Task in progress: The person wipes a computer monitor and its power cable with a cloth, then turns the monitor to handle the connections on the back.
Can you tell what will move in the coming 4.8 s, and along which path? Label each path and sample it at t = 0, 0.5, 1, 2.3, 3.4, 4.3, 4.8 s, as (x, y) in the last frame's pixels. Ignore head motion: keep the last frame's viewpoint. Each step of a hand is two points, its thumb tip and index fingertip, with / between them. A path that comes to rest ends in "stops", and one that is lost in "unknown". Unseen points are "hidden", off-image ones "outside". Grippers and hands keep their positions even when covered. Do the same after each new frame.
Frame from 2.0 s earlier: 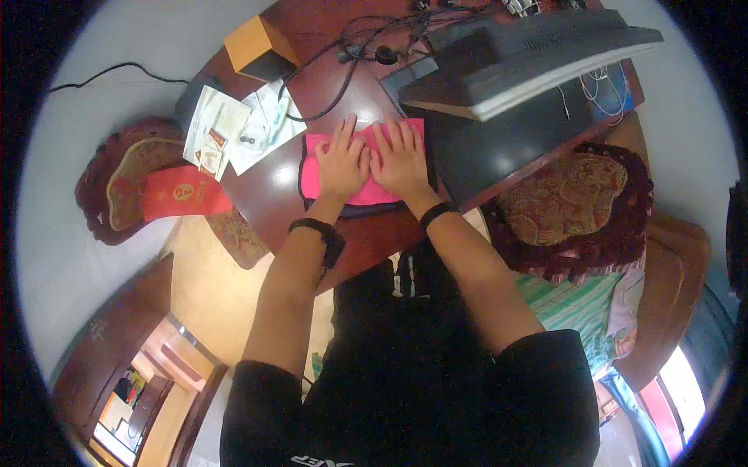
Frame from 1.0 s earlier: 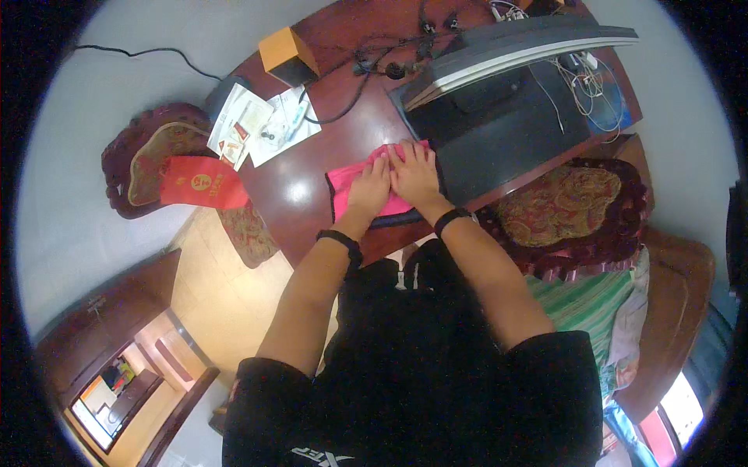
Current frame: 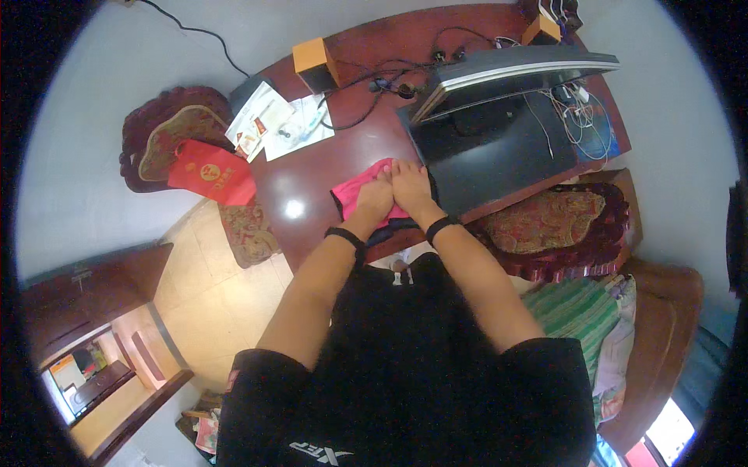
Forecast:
pink cloth with black trim: (376, 196) (380, 221) (364, 184) (362, 178) (360, 168) (369, 197) (364, 199)
left hand: (388, 182)/(385, 168) (393, 225)/(390, 207) (381, 182)/(375, 173) (370, 188)/(363, 166) (369, 190)/(362, 166) (380, 90)/(386, 75) (369, 120)/(368, 110)
right hand: (392, 172)/(395, 164) (399, 210)/(404, 192) (378, 163)/(385, 159) (378, 176)/(377, 154) (372, 170)/(377, 145) (381, 198)/(402, 184) (380, 196)/(401, 181)

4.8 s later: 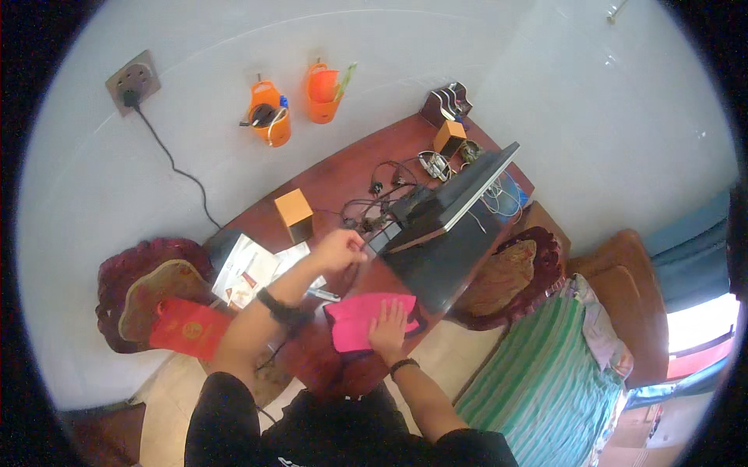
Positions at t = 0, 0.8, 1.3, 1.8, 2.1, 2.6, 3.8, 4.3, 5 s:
black power cable: (354, 259) (359, 295) (345, 313) (354, 330) (356, 334) (351, 332) (364, 345) (361, 294) (312, 283)
light blue and white pen: (324, 295) (324, 295) (323, 294) (295, 314) (275, 300) (273, 275) stops
left hand: (362, 256)/(358, 248) (329, 338)/(336, 329) (325, 289)/(326, 282) (292, 308)/(288, 306) (273, 303)/(270, 299) (274, 275)/(273, 267) (302, 341)/(300, 331) (296, 334)/(296, 330) (256, 334)/(278, 332)
right hand: (373, 315)/(385, 297) (382, 262)/(370, 261) (429, 344)/(413, 340) (387, 415)/(378, 415) (393, 386)/(395, 385) (390, 406)/(390, 408) (481, 355)/(460, 347) (446, 319)/(431, 313) (399, 330)/(393, 321)

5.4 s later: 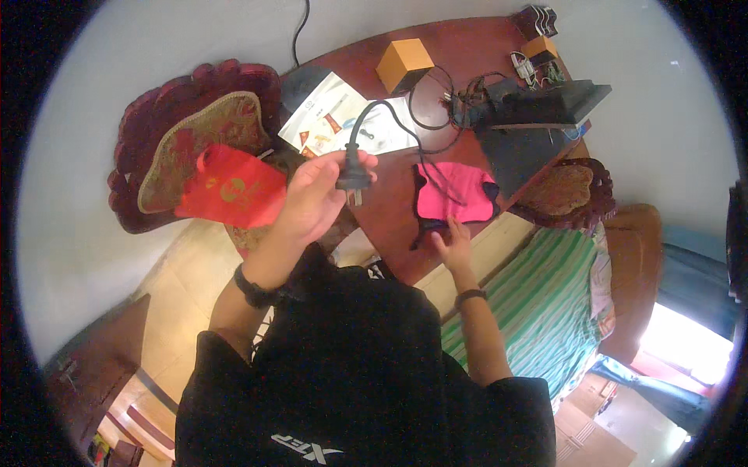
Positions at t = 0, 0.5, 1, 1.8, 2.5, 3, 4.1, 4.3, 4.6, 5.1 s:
pink cloth with black trim: (455, 193) (452, 207) (454, 205) (439, 218) (423, 229) (477, 246) (497, 255) (496, 259) (488, 263) (487, 260)
black power cable: (403, 125) (369, 101) (392, 133) (378, 152) (407, 140) (491, 161) (514, 183) (508, 184) (489, 185) (504, 179)
left hand: (326, 160)/(364, 153) (298, 149)/(333, 132) (363, 176)/(377, 159) (387, 182)/(387, 174) (428, 217)/(425, 214) (484, 228)/(479, 222) (497, 255)/(496, 245) (490, 260)/(487, 251) (478, 256)/(471, 247) (486, 260)/(477, 246)
right hand: (437, 230)/(452, 211) (423, 228)/(431, 227) (423, 218)/(436, 210) (488, 219)/(480, 211) (418, 232)/(424, 220) (477, 246)/(472, 245) (487, 263)/(491, 255) (490, 254)/(488, 254) (477, 268)/(479, 263) (485, 247)/(479, 251)

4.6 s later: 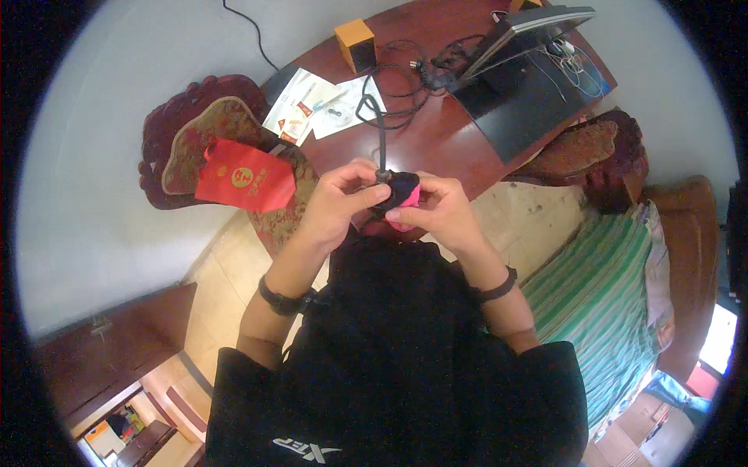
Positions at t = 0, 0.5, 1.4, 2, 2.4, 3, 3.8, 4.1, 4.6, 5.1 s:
pink cloth with black trim: (403, 201) (416, 202) (383, 188) (373, 194) (347, 185) (342, 195) (355, 186) (348, 188) (337, 183) (269, 165)
black power cable: (374, 107) (379, 93) (348, 109) (351, 140) (355, 111) (365, 61) (360, 70) (356, 73) (350, 70) (323, 74)
left hand: (386, 190)/(378, 182) (381, 189)/(380, 178) (377, 162)/(374, 155) (368, 173)/(364, 160) (319, 149)/(325, 147) (334, 173)/(355, 155) (357, 181)/(363, 162) (332, 161)/(354, 161) (296, 158)/(331, 148) (248, 172)/(276, 149)
right hand: (391, 208)/(400, 204) (407, 186)/(407, 193) (387, 176)/(384, 152) (398, 179)/(392, 153) (417, 152)/(397, 152) (379, 176)/(370, 138) (364, 194)/(365, 154) (359, 199)/(358, 157) (377, 187)/(368, 151) (381, 154)/(356, 129)

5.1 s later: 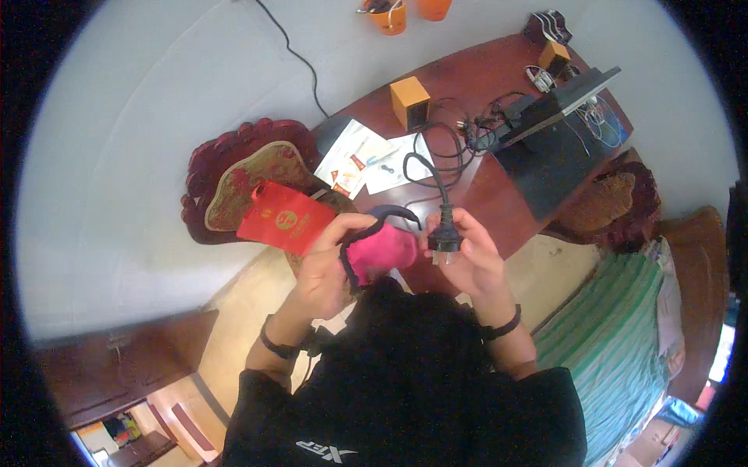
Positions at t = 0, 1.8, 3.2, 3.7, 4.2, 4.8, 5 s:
pink cloth with black trim: (379, 248) (346, 242) (324, 207) (333, 199) (380, 201) (408, 259) (408, 268)
black power cable: (418, 159) (363, 156) (377, 127) (397, 151) (448, 160) (517, 203) (511, 201)
left hand: (360, 253)/(382, 232) (363, 256)/(379, 243) (337, 171)/(357, 175) (321, 167)/(341, 175) (402, 175)/(408, 177) (450, 240)/(450, 225) (452, 257)/(451, 236)
right hand: (470, 243)/(444, 213) (385, 222)/(384, 204) (343, 221)/(348, 180) (240, 306)/(256, 285) (376, 356)/(371, 312) (467, 260)/(460, 227) (479, 265)/(464, 232)

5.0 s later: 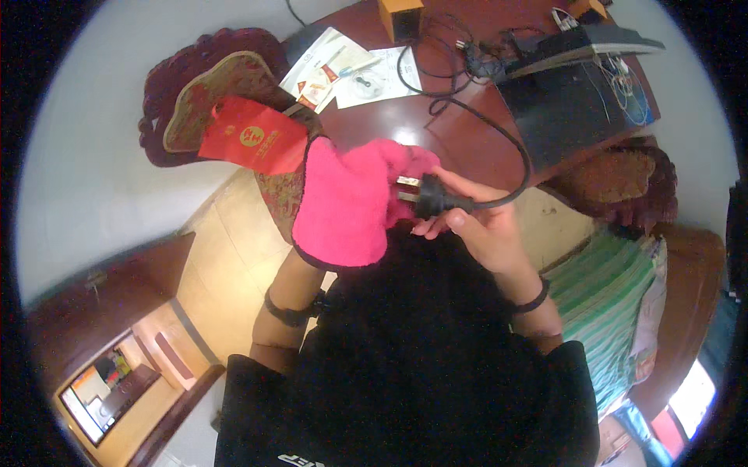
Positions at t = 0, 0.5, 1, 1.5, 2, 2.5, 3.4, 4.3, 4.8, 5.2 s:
pink cloth with black trim: (348, 202) (325, 223) (323, 219) (350, 231) (348, 233) (325, 224) (348, 229) (333, 231) stops
black power cable: (505, 133) (485, 124) (487, 119) (493, 117) (494, 112) (486, 92) (490, 109) (477, 108) stops
left hand: (410, 194)/(414, 166) (376, 197)/(361, 156) (372, 207)/(368, 184) (399, 216)/(399, 198) (390, 214)/(389, 190) (372, 208)/(385, 179) (385, 205)/(381, 196) (377, 228)/(392, 169) (367, 214)/(364, 192) (373, 228)/(373, 182)
right hand: (445, 213)/(431, 163) (413, 221)/(407, 164) (406, 236)/(390, 187) (426, 224)/(410, 211) (431, 219)/(410, 208) (458, 173)/(431, 171) (421, 208)/(404, 195) (415, 194)/(397, 194) (402, 215)/(387, 205) (407, 202)/(388, 195)

